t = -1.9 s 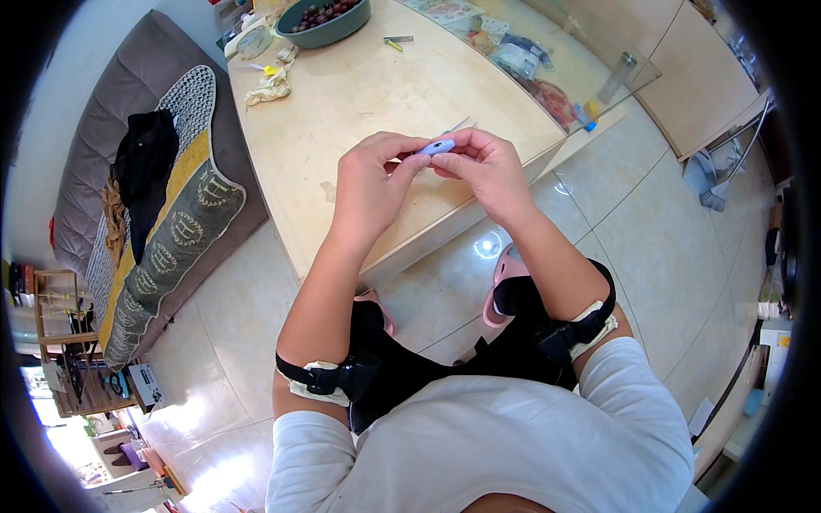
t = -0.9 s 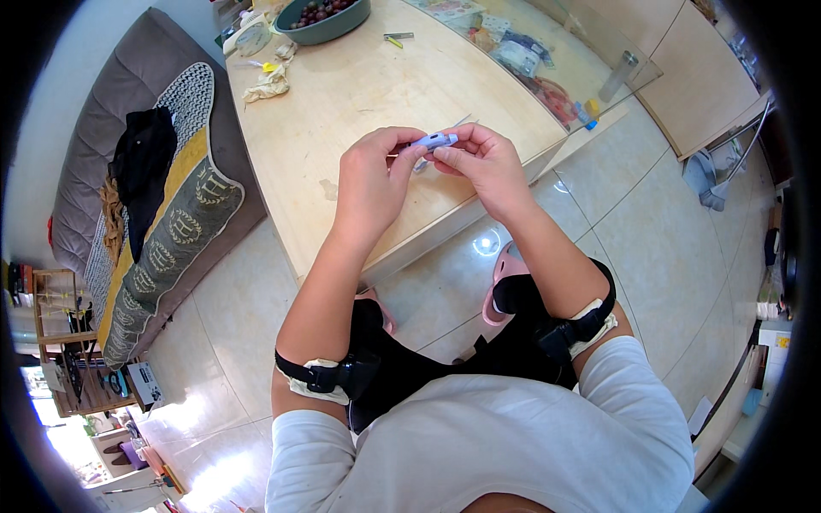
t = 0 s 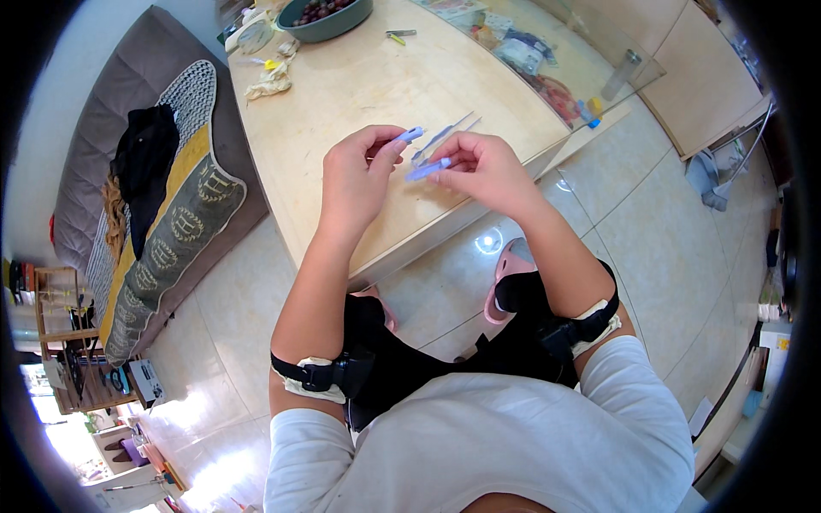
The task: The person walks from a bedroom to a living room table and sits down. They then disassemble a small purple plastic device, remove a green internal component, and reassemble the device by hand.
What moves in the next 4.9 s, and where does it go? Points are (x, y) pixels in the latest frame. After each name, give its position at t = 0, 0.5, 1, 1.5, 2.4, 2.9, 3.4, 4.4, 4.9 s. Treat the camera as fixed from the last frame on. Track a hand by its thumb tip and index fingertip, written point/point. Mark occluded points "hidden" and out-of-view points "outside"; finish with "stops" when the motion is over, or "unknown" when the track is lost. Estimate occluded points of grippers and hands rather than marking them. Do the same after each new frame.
purple casing half with button hole: (407, 136) (397, 151) (417, 151) (420, 147) (420, 144) (421, 148) (423, 144) stops
plain purple casing half: (427, 169) (421, 183) stops
left hand: (400, 143)/(402, 136) (389, 156)/(391, 150) (407, 159)/(411, 151) (412, 156)/(414, 149) (406, 157)/(410, 146) (408, 157)/(412, 152) (408, 152)/(407, 146) (400, 148)/(402, 141) (399, 149)/(402, 140)
right hand: (435, 176)/(436, 164) (433, 182)/(434, 158) (425, 156)/(421, 144) (426, 156)/(425, 139) (432, 148)/(428, 135) (436, 140)/(431, 137) (441, 137)/(438, 135) (439, 139)/(442, 136) (445, 133)/(445, 134)

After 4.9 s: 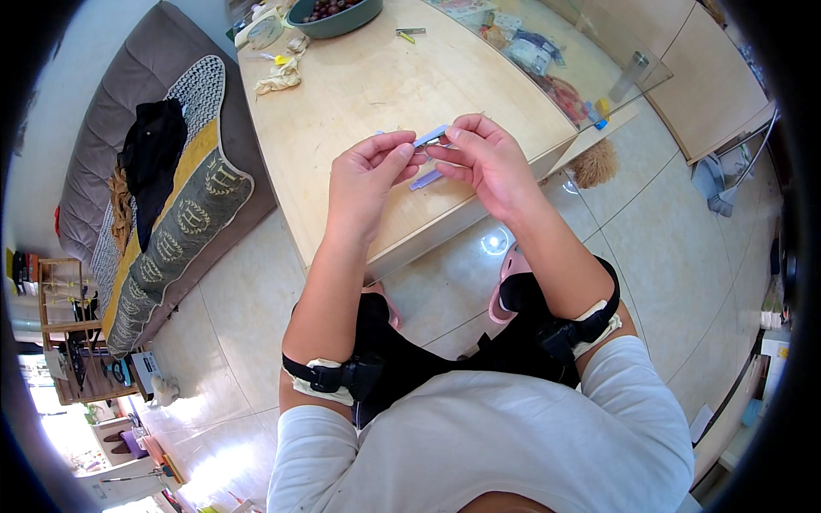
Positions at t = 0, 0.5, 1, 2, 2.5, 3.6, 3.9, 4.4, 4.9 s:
purple casing half with button hole: (430, 135) (430, 133) (430, 132) (430, 128) (441, 135) (432, 135) (426, 135) (418, 136) (410, 141)
left hand: (407, 144)/(411, 136) (407, 145)/(410, 137) (407, 145)/(410, 137) (410, 144)/(408, 135) (430, 150)/(427, 139) (414, 149)/(412, 139) (405, 147)/(403, 139) (395, 151)/(392, 141) (388, 153)/(387, 143)
right hand: (453, 129)/(453, 130) (459, 126)/(455, 127) (456, 125)/(456, 128) (448, 134)/(455, 115) (443, 146)/(444, 120) (442, 153)/(441, 117) (440, 154)/(437, 117) (443, 156)/(436, 108) (439, 161)/(428, 115)

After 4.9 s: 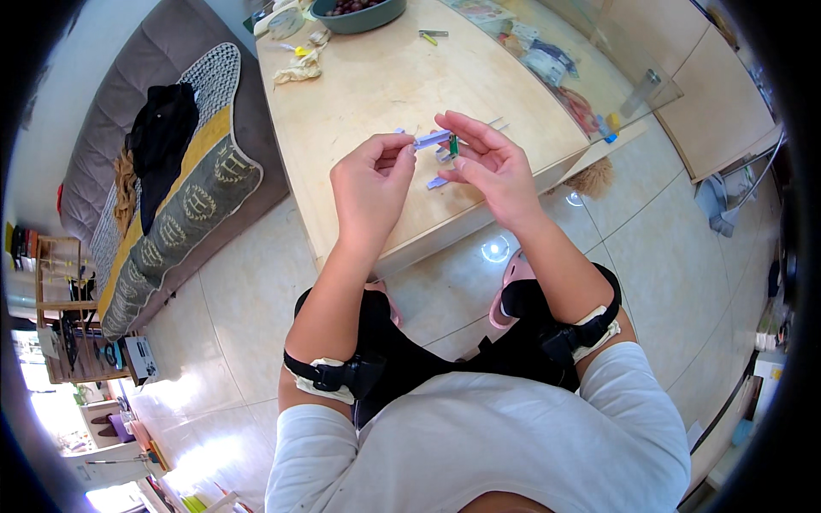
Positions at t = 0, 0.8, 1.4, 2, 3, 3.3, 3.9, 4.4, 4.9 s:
purple casing half with button hole: (432, 139) (442, 152) (441, 150) (445, 147) (442, 146) (436, 145) (428, 141) (407, 167) hidden
left hand: (409, 149)/(408, 139) (386, 179)/(387, 176) (421, 167)/(415, 162) (428, 162)/(427, 150) (425, 163)/(421, 153) (415, 159)/(411, 149) (404, 155)/(400, 145) (388, 175)/(384, 169) (414, 157)/(408, 143)
right hand: (459, 160)/(451, 115) (452, 164)/(449, 129) (451, 166)/(448, 126) (455, 167)/(452, 123) (456, 165)/(451, 123) (456, 167)/(449, 121) (462, 160)/(451, 111) (459, 166)/(453, 110) (456, 181)/(445, 114)

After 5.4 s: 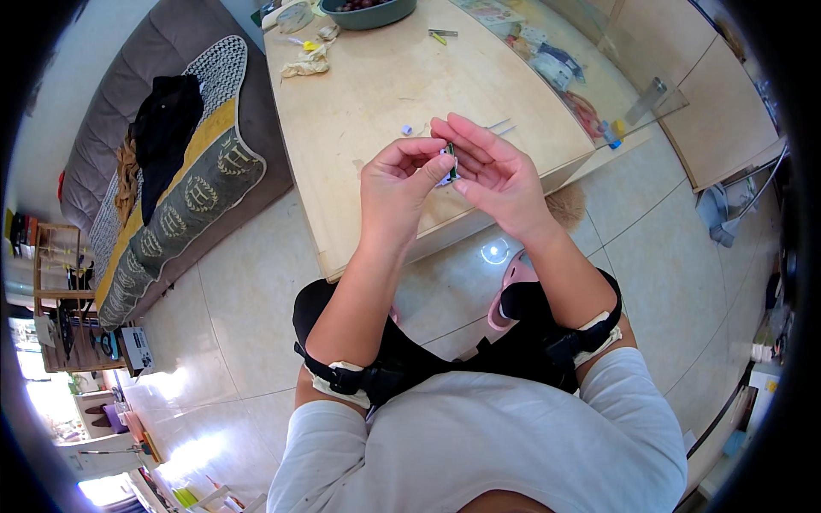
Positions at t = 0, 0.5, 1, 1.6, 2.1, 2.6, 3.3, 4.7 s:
small green circuit board: (452, 162) (447, 161) (449, 166) (436, 161) (439, 169) stops
left hand: (449, 157)/(440, 141) (437, 156)/(439, 142) (444, 159)/(445, 141) (438, 172)/(439, 147) (440, 176)/(444, 153) stops
right hand: (461, 186)/(452, 116) (457, 180)/(446, 125) (456, 174)/(447, 131) (459, 167)/(458, 149) (460, 167)/(460, 157) (461, 169)/(460, 158) (462, 167)/(461, 148) (461, 167)/(459, 148)

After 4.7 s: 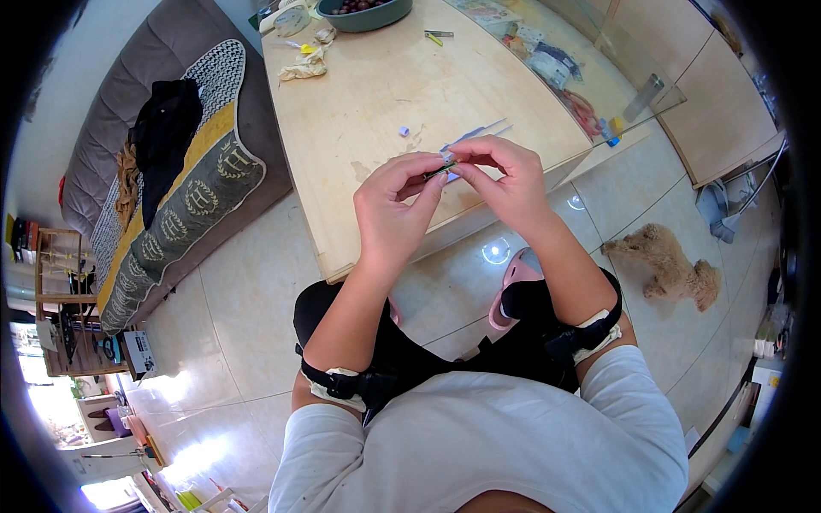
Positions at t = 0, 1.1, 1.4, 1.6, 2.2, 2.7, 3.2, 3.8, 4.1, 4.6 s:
small green circuit board: (439, 171) (460, 142) (464, 137) (465, 134) (437, 165) (443, 165) (448, 166) (449, 166) (440, 164) (444, 159)
left hand: (442, 178)/(439, 159) (449, 176)/(454, 177) (451, 176)/(453, 172) (445, 161)/(447, 152) (421, 149)/(424, 139) (435, 158)/(433, 142) (443, 167)/(443, 154) stops
right hand: (458, 166)/(456, 148) (481, 143)/(477, 134) (483, 140)/(480, 130) (486, 138)/(482, 129) (459, 167)/(455, 156) (458, 167)/(455, 158) (459, 167)/(458, 161) (459, 167)/(454, 159) (460, 165)/(458, 157) (458, 164)/(456, 149)

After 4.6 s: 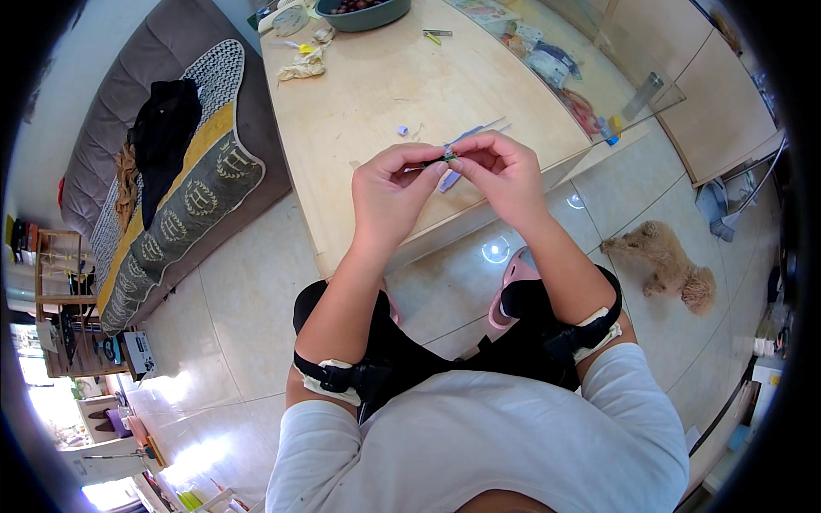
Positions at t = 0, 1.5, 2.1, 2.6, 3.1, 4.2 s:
purple casing half with button hole: hidden (409, 164) (409, 139) (413, 132) (406, 137) (441, 151)
small green circuit board: (443, 158) (452, 143) (445, 148) (441, 154) stops
left hand: (442, 166)/(440, 149) (392, 169)/(383, 155) (410, 146)/(402, 144) (409, 138)/(407, 138) (386, 134)/(397, 140) (435, 159)/(427, 149)
right hand: (457, 162)/(455, 148) (472, 145)/(470, 130) (467, 148)/(463, 133) (463, 153)/(460, 137) stops

